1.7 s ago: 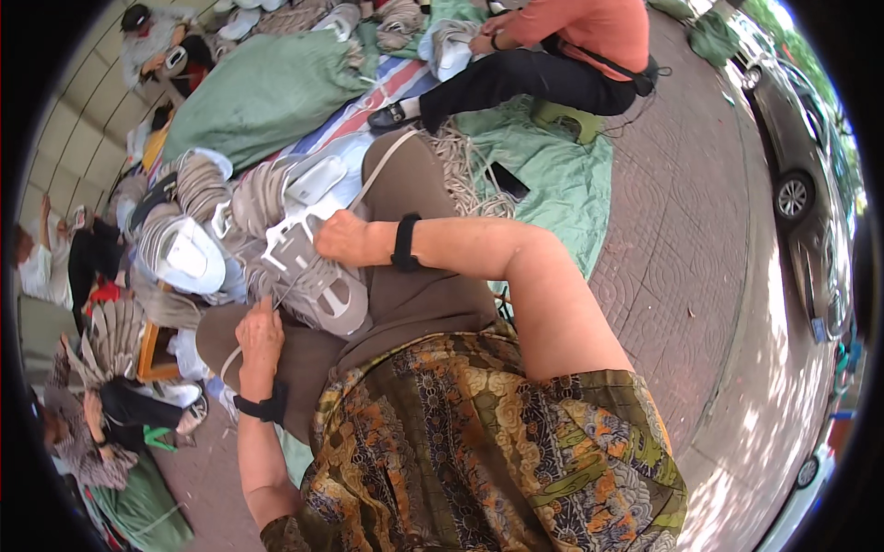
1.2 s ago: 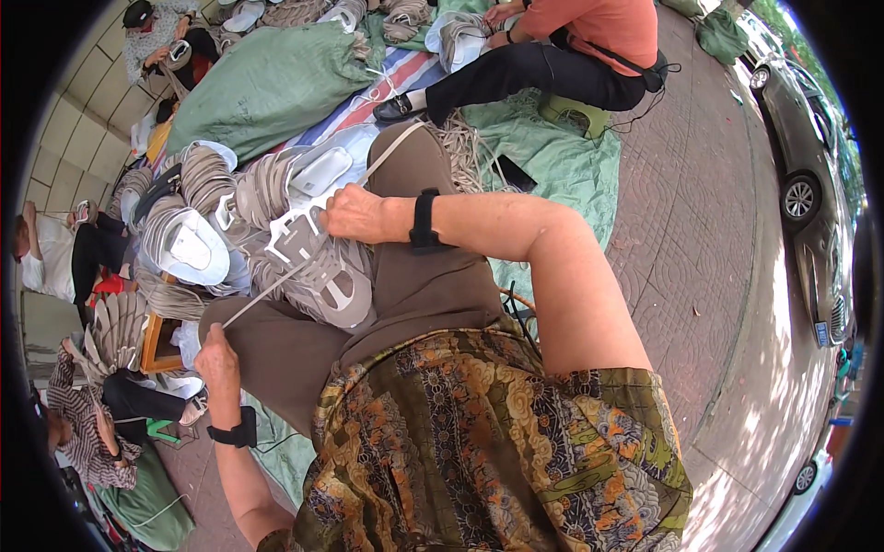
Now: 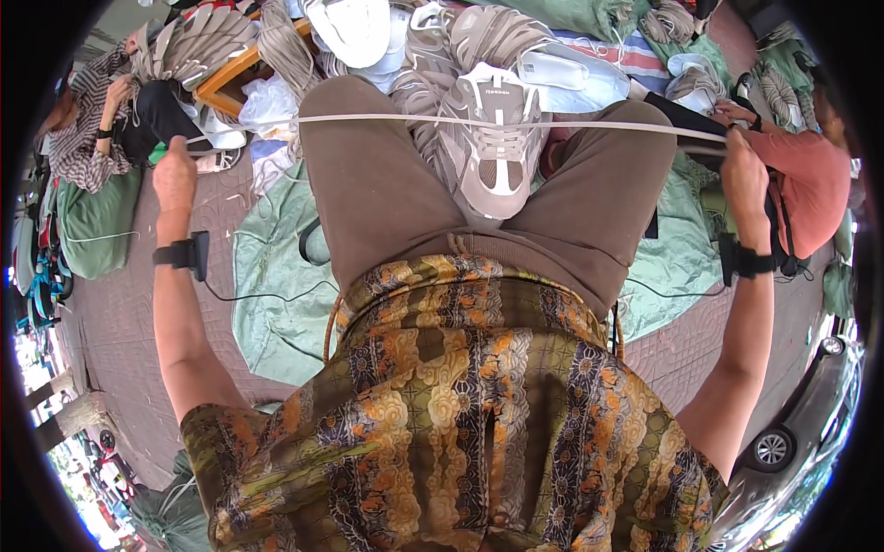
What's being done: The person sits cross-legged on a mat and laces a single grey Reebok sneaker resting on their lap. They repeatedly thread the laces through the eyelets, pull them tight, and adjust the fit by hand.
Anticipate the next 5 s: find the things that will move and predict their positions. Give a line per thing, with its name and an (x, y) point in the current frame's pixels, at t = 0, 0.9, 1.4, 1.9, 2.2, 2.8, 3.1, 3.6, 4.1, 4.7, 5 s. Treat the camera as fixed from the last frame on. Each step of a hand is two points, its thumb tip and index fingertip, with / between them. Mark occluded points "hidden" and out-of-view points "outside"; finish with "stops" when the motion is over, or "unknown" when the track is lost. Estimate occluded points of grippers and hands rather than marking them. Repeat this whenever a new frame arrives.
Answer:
flat grey shoelace: (495, 128) (497, 134) (496, 135) (501, 136) (501, 136) (506, 142) (506, 141) (503, 141) (505, 143) (498, 149) (496, 148)
left hand: (185, 147)/(185, 147) (183, 167)/(183, 161) (465, 103)/(469, 100) (467, 122)/(470, 116) (465, 121)/(470, 113) (466, 128)/(474, 120) (466, 126)/(474, 118) (474, 120)/(482, 113) (462, 110)/(484, 101) (461, 131)/(470, 120) (465, 131)/(467, 127)
right hand: (739, 151)/(736, 145) (773, 229)/(769, 221) (543, 113)/(539, 111) (550, 126)/(544, 121) (555, 127)/(548, 122) (554, 134)/(544, 121) (552, 131)/(546, 119) (543, 130)/(541, 118) (568, 118)/(561, 101) (528, 129)/(524, 123) (525, 131)/(526, 126)

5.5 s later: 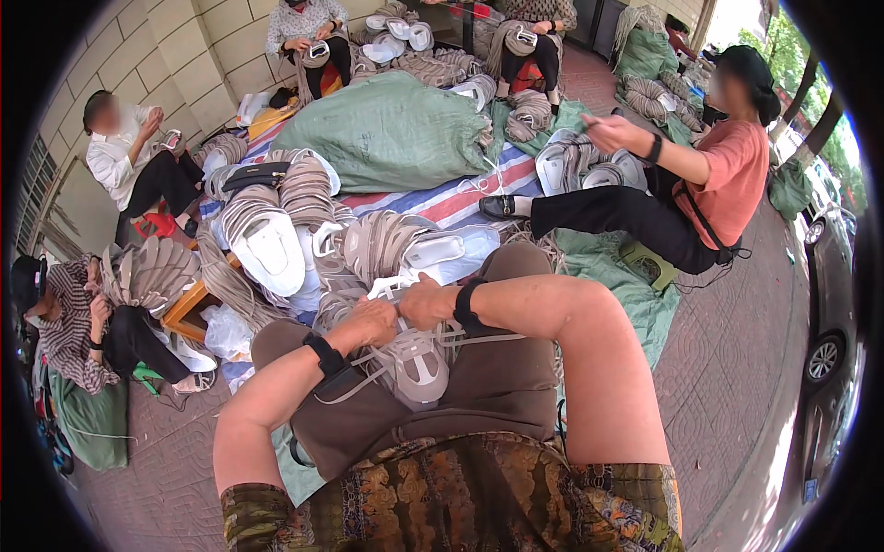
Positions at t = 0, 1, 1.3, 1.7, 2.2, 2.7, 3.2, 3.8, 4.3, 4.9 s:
grey Reebok sneaker: (412, 346) (358, 379) (396, 347) (398, 348) stops
flat grey shoelace: (410, 342) (344, 373) (400, 336) (406, 340) (411, 337) (403, 337) (400, 337) (399, 340) (396, 343) (387, 346)
left hand: (390, 325)/(387, 327) (435, 421)/(436, 410) (351, 262)/(351, 252) (385, 338)/(384, 326) (388, 327)/(387, 322) (316, 331)/(316, 330) (318, 337)/(316, 338) (319, 357)/(316, 361) (307, 375)/(304, 380) (248, 400)/(249, 404)
right hand: (421, 323)/(415, 320) (312, 334)/(304, 326) (444, 337)/(439, 327) (436, 336)/(438, 327) (438, 338)/(444, 339) (438, 337)/(437, 329) (442, 337)/(441, 331) (432, 313)/(435, 309) (438, 317)/(442, 317) (432, 329)/(438, 326)

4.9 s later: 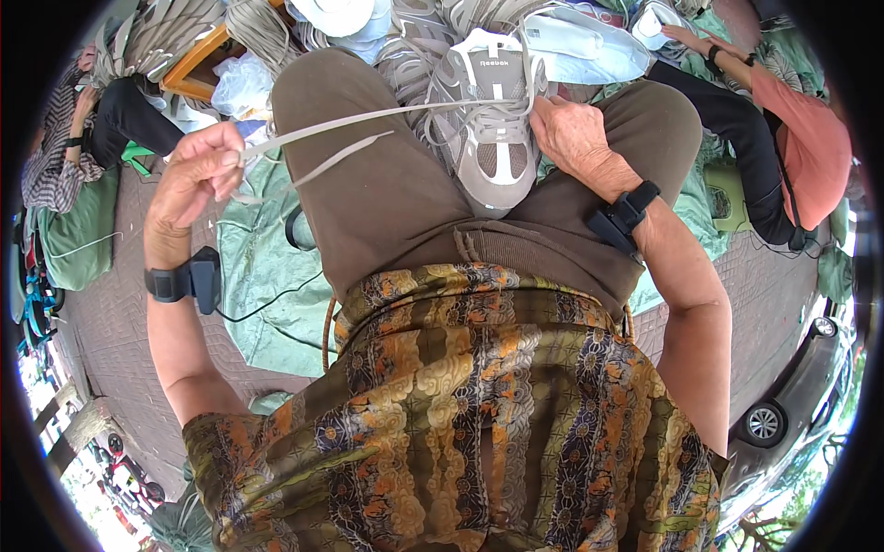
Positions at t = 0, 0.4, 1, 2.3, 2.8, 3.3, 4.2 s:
flat grey shoelace: (486, 106) (477, 93) (504, 107) (511, 97) (517, 94) (513, 99) (497, 113)
left hand: (237, 151)/(237, 160) (277, 43)/(282, 22) (476, 107)/(467, 100) (473, 102)/(480, 91) (466, 92)/(488, 81) (474, 90)/(487, 80) (488, 81)/(490, 74)
right hand: (535, 114)/(543, 115) (531, 107)/(529, 93) (529, 85)/(539, 86) (653, 78)/(660, 84) (710, 67)/(718, 80) (651, 34)/(651, 20) (526, 113)/(524, 107)

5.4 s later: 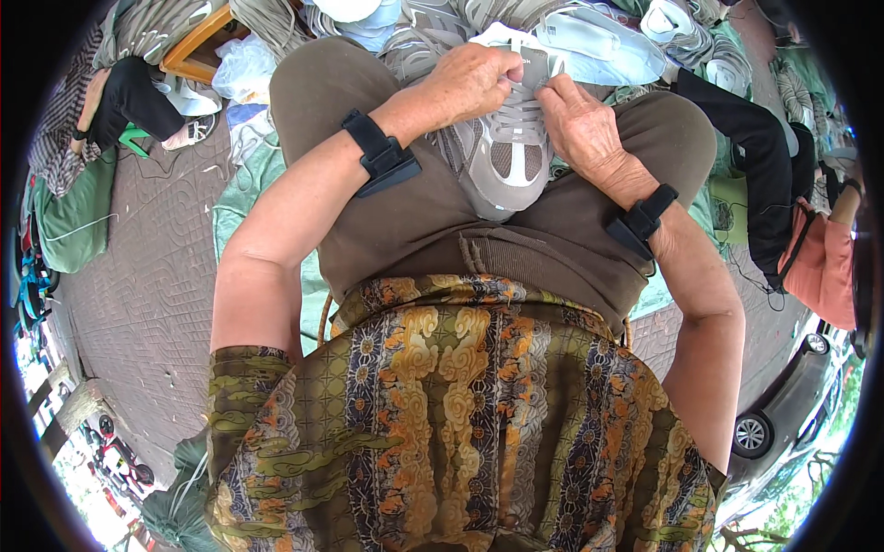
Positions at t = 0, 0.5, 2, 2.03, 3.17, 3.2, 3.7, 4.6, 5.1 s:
flat grey shoelace: (517, 110) (517, 112) (541, 103) (545, 102) (530, 102) (531, 102) (528, 129) (642, 143) (544, 115)
left hand: (504, 80)/(511, 76) (506, 81)/(512, 77) (377, 27)/(375, 34) (375, 28)/(373, 35) (385, 74)/(384, 78) (384, 75)/(383, 79) (324, 119)/(322, 126) (207, 115)/(211, 91) (440, 91)/(445, 83)
right hand: (554, 114)/(543, 96) (541, 112)/(533, 104) (581, 94)/(576, 88) (580, 94)/(575, 86) (574, 108)/(573, 102) (571, 111)/(570, 106) (549, 137)/(555, 124) (693, 93)/(688, 88) (704, 105)/(707, 85)

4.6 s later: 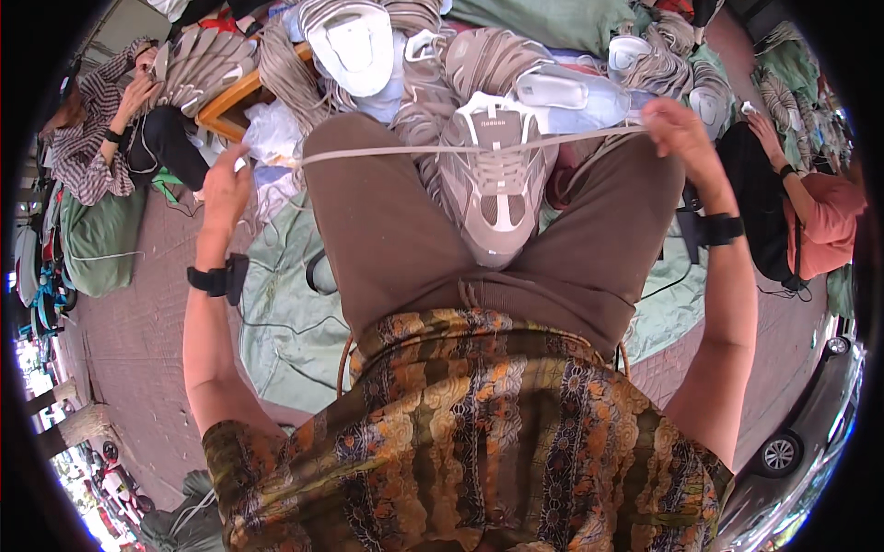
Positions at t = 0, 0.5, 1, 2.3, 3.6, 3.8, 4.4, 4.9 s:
grey Reebok sneaker: (496, 175) (496, 175) (496, 178) (465, 247) (496, 179) stops
flat grey shoelace: (497, 155) (505, 164) (501, 160) (464, 227) (498, 170) stops
left hand: (248, 166)/(251, 146) (437, 154)/(440, 148) (390, 134)/(398, 127) unknown
right hand: (647, 122)/(644, 119) (661, 131)/(661, 112) (545, 158)/(543, 147) (96, 69)/(120, 111) (522, 150)/(524, 146) (520, 150)/(525, 148) (522, 151)/(525, 151) (514, 146)/(522, 144)

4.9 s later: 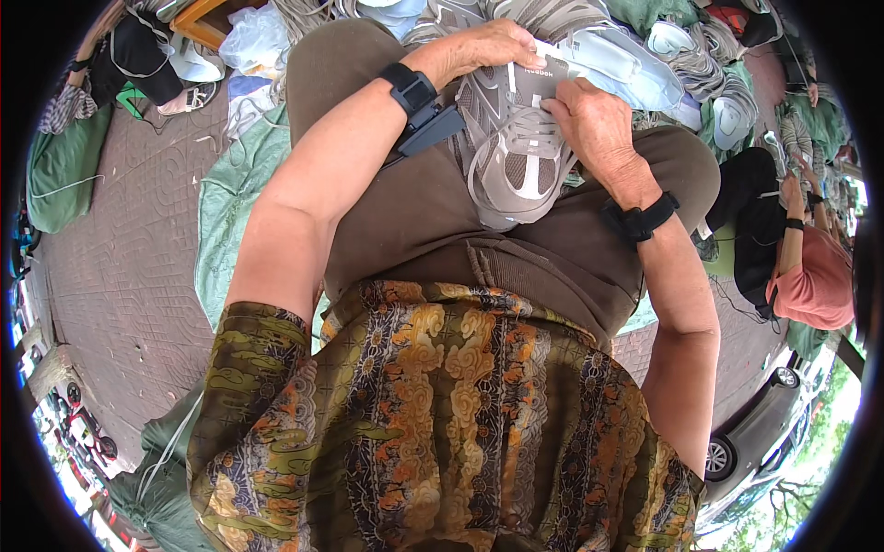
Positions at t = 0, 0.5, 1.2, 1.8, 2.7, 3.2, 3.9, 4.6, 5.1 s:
grey Reebok sneaker: (521, 135) (518, 134) (520, 135) (516, 136) (530, 135) (537, 138) (542, 142) (525, 129) (539, 138)
flat grey shoelace: (529, 127) (524, 125) (519, 130) (518, 127) (533, 128) (544, 121) (546, 118) (538, 114) (545, 125)
left hand: (548, 65)/(539, 69) (547, 64)/(534, 68) (545, 65)/(535, 67) (544, 67)/(531, 68) (508, 108)/(490, 100) (499, 92)/(485, 91) (249, 104)/(242, 98) (267, 93)/(277, 66) (529, 98)/(534, 88)
right hand: (554, 102)/(564, 103) (543, 105)/(547, 96) (515, 121)/(506, 107) (535, 111)/(527, 99) (569, 124)/(584, 114) (597, 93)/(593, 85) (573, 96)/(569, 96) (573, 124)/(578, 113) (569, 131)/(575, 126)

